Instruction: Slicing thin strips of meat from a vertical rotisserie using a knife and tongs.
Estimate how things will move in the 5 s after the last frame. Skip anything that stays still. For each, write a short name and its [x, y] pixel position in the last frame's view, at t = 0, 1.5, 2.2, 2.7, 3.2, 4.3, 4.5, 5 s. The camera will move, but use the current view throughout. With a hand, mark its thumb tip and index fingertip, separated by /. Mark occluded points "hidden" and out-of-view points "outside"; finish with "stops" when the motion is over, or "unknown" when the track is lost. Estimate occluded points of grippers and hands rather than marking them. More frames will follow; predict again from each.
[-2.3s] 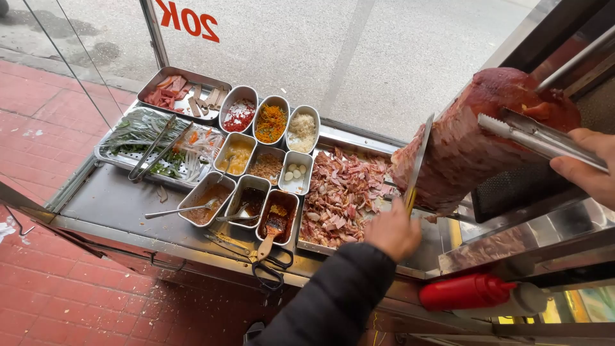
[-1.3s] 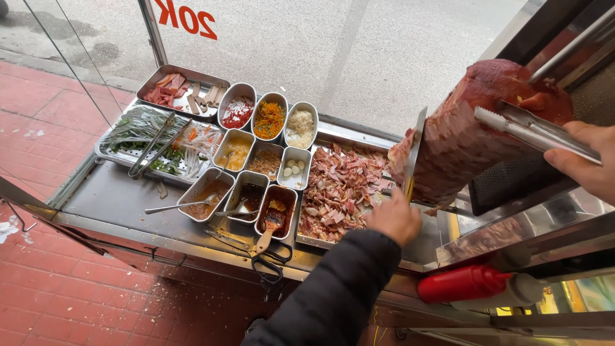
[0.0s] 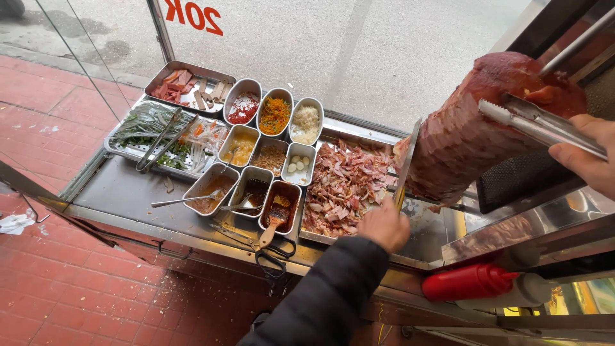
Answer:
long knife with yellow handle: [406, 168] [398, 180] [398, 165] [392, 178] [358, 200] [427, 164] [432, 145] [457, 102]
steel serrated tongs: [542, 126] [538, 125] [537, 128] [544, 134] [538, 160] [555, 140] [559, 122] [545, 90]
left hand: [401, 217]/[393, 213] [389, 230]/[383, 223] [396, 210]/[384, 205] [388, 219]/[383, 217] [358, 232]/[352, 229] [413, 217]/[410, 191] [416, 208]/[416, 189] [440, 180]/[426, 148]
right hand: [552, 147]/[561, 144] [548, 145]/[556, 140] [553, 149]/[560, 134] [559, 159]/[557, 145] [534, 191]/[540, 176] [562, 175]/[574, 150] [579, 143]/[583, 118] [545, 97]/[564, 82]

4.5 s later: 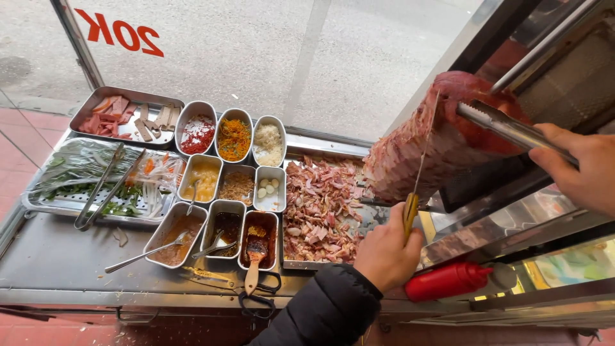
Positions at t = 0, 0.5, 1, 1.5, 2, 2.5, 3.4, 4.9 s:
long knife with yellow handle: [421, 165] [442, 124] [435, 127] [436, 118] [438, 124] [436, 124] [438, 112] [440, 105]
steel serrated tongs: [517, 132] [503, 104] [493, 99] [494, 98] [498, 97] [494, 96] [497, 97] [497, 105]
left hand: [417, 230]/[409, 208] [438, 201]/[415, 168] [432, 200]/[410, 171] [434, 196]/[410, 167] [432, 200]/[409, 169] [430, 201]/[409, 170] [427, 187]/[417, 171] [431, 183]/[420, 169]
right hand: [538, 150]/[535, 127] [506, 111]/[516, 96] [501, 106]/[511, 95] [500, 105]/[510, 92] [499, 104]/[512, 89] [499, 104]/[511, 89] [501, 105]/[513, 87] [507, 115]/[518, 95]

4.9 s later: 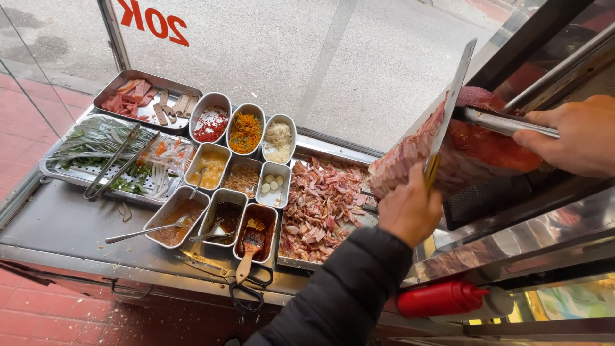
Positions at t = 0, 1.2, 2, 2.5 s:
long knife with yellow handle: [449, 117] [434, 154] [421, 173] [424, 157]
left hand: [431, 195]/[423, 180] [424, 218]/[417, 202] [408, 236]/[402, 216] [413, 221]/[405, 210]

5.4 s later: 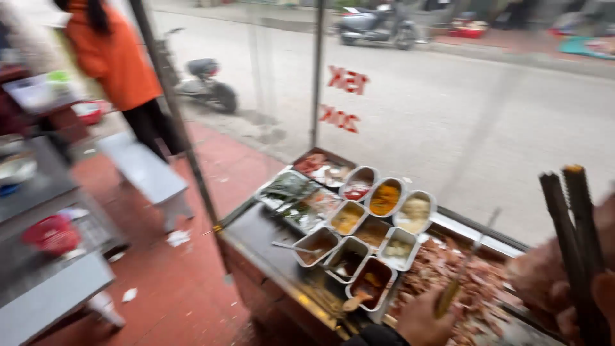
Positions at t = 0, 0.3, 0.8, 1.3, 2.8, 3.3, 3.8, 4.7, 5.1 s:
long knife with yellow handle: [466, 263] [504, 260] [547, 255] [554, 266] [569, 263] [479, 268] [419, 271] outside [406, 334]
steel serrated tongs: [575, 245] outside outside outside hidden hidden [480, 246] [480, 328] [494, 333]
left hand: [459, 311]/[453, 302] [490, 305]/[486, 293] [528, 311]/[525, 308] [544, 329]/[535, 318] [551, 337]/[536, 322] unknown
right hand: [613, 273]/[575, 281] outside outside outside unknown

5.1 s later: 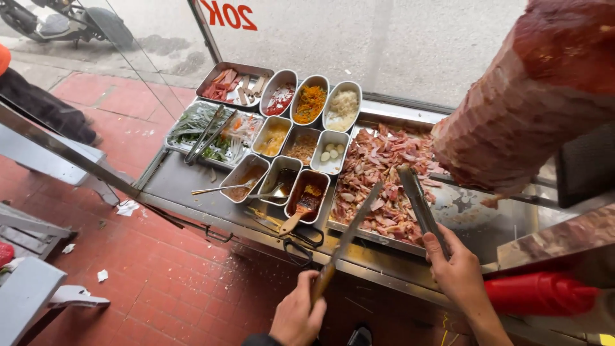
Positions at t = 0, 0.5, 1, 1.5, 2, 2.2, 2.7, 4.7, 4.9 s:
long knife with yellow handle: [348, 238] [352, 218] [349, 211] [346, 201] [361, 158] [368, 119] [388, 117] [221, 179] [219, 167]
steel serrated tongs: [424, 213] [441, 224] [408, 227] [440, 209] [498, 170] [545, 122] outside [284, 76] [304, 119]
left hand: [320, 300]/[318, 281] [347, 250]/[345, 268] unknown
right hand: [426, 234]/[431, 223] [443, 248]/[448, 237] [412, 246]/[415, 234] [443, 234]/[449, 223] [500, 208]/[508, 197] [537, 169]/[552, 160] outside [306, 111]/[307, 114] [314, 135]/[313, 150]

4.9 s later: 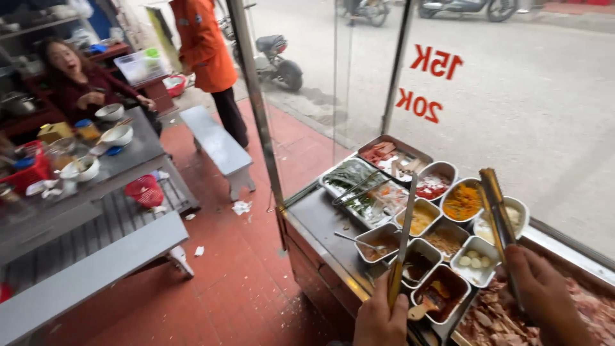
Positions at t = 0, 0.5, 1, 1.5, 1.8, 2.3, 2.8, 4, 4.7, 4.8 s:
long knife with yellow handle: [405, 235] [401, 232] [397, 228] [477, 312] [534, 313] outside outside outside outside outside
steel serrated tongs: [501, 229] [489, 221] [478, 213] outside outside outside outside outside outside outside

